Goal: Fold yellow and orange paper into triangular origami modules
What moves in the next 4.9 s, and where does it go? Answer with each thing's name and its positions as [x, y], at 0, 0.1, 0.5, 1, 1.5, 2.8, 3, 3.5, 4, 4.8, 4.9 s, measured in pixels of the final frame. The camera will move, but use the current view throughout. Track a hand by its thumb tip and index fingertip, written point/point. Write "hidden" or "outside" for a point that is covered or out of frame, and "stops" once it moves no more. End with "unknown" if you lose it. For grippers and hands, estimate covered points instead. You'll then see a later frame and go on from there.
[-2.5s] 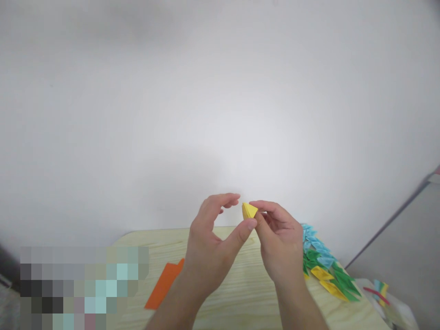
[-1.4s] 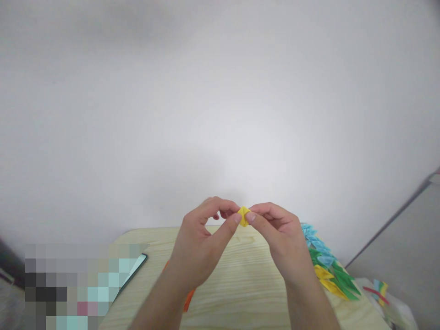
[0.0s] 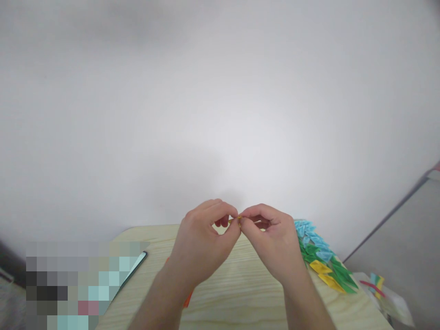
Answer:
yellow origami module: [239, 220] [239, 221] [239, 215] [238, 215] [236, 217] [238, 229] [237, 232] [236, 231] [238, 224] [240, 221] [240, 220]
left hand: [234, 220]/[237, 224] [234, 219]/[238, 224] [229, 211]/[232, 216] [231, 209]/[232, 211] [233, 210]/[232, 212] [228, 235]/[237, 237] [229, 239]/[242, 236] [232, 240]/[237, 244] [234, 232]/[233, 236] [233, 225]/[231, 220] [234, 224]/[232, 221]
right hand: [243, 220]/[238, 220] [245, 219]/[239, 219] [250, 212]/[249, 211] [247, 225]/[243, 204] [239, 228]/[238, 227] [245, 237]/[242, 241] [243, 240]/[241, 245] [240, 242]/[236, 243] [244, 231]/[240, 234] [248, 225]/[247, 224] [247, 225]/[247, 223]

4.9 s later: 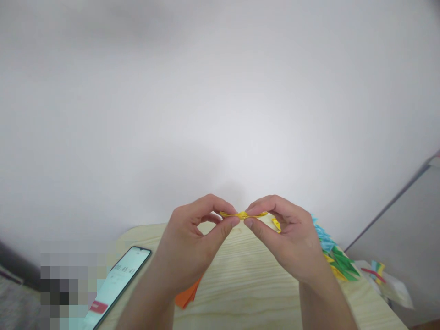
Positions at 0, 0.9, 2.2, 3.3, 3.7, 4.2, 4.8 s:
left hand: [237, 219]/[235, 216] [233, 219]/[237, 218] [238, 220]/[235, 220] [233, 216]/[230, 214] [233, 210]/[226, 210] [238, 210]/[232, 210] [244, 215]/[242, 221]
right hand: [250, 219]/[250, 217] [247, 222]/[243, 217] [246, 224]/[244, 227] [246, 222]/[246, 224] [247, 219]/[250, 221] [245, 218]/[247, 217] [248, 219]/[251, 225]

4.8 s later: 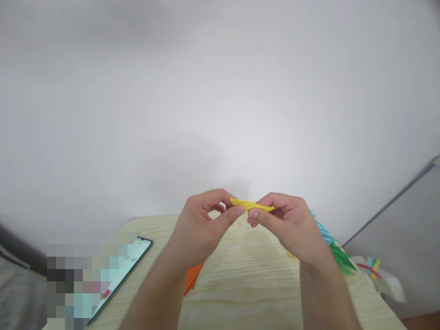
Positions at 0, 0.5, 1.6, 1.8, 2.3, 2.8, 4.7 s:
yellow origami module: [250, 205] [247, 203] [246, 201] [245, 198] [249, 202] [251, 206] [327, 262]
left hand: [245, 208]/[242, 213] [242, 207]/[243, 210] [231, 208]/[237, 201] [230, 208]/[235, 205] [237, 211]/[246, 212] [238, 211]/[246, 213] unknown
right hand: [249, 212]/[251, 218] [249, 213]/[252, 222] [253, 207]/[252, 212] [252, 206]/[250, 199] [255, 207]/[252, 203] [255, 209]/[250, 206] [321, 260]/[320, 251]

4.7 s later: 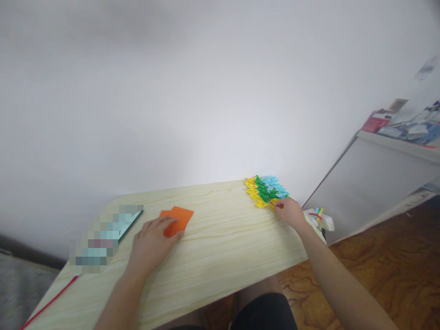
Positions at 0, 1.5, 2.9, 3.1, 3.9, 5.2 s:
orange paper sheet: hidden [189, 196] [200, 157] [200, 155] [203, 140] [204, 142]
right hand: [274, 206]/[275, 202] [191, 209]/[196, 175] [207, 164]/[204, 164] [209, 164]/[208, 166] [219, 153]/[218, 150] [219, 152]/[222, 155]

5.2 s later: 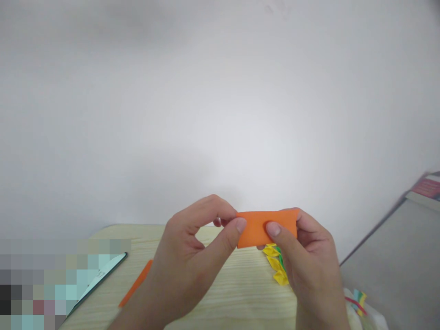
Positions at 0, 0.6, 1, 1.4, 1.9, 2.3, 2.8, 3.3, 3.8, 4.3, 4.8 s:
orange paper sheet: [266, 227] [266, 228] [266, 228] [266, 229] [258, 245] [257, 231] [252, 250] [255, 241] [255, 231] [258, 225] [255, 219]
left hand: [241, 221]/[238, 235] [239, 220]/[237, 233] [239, 221]/[237, 234] [240, 219]/[238, 233] [244, 233]/[240, 245] [244, 224]/[241, 234] [244, 229]/[233, 245] [248, 230]/[238, 246] [247, 235]/[234, 260] [243, 234]/[229, 259] [244, 224]/[241, 233]
right hand: [269, 223]/[269, 225] [268, 224]/[268, 224] [268, 224]/[268, 225] [268, 224]/[269, 230] [256, 235]/[255, 243] [261, 225]/[257, 226] [257, 231]/[253, 238] [263, 222]/[261, 226] [267, 216]/[266, 221] [271, 212]/[267, 217] [264, 220]/[260, 224]

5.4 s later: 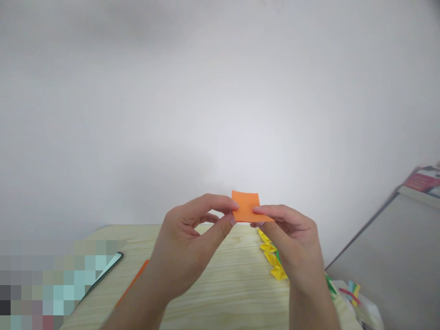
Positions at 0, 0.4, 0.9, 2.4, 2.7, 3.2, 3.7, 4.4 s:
orange paper sheet: [247, 208] [252, 207] [254, 214] [252, 225] stops
left hand: [235, 217]/[238, 211] [240, 221]/[243, 218] [236, 220]/[236, 215] [241, 226]/[245, 229] [239, 226]/[242, 230] [238, 224]/[242, 229] [239, 222]/[242, 226] [239, 222]/[239, 229]
right hand: [257, 218]/[255, 211] [256, 218]/[256, 223] [259, 215]/[265, 195] [259, 216]/[255, 216] [256, 218]/[254, 220] [257, 218]/[255, 220] [258, 216]/[256, 215] [257, 217]/[255, 216]

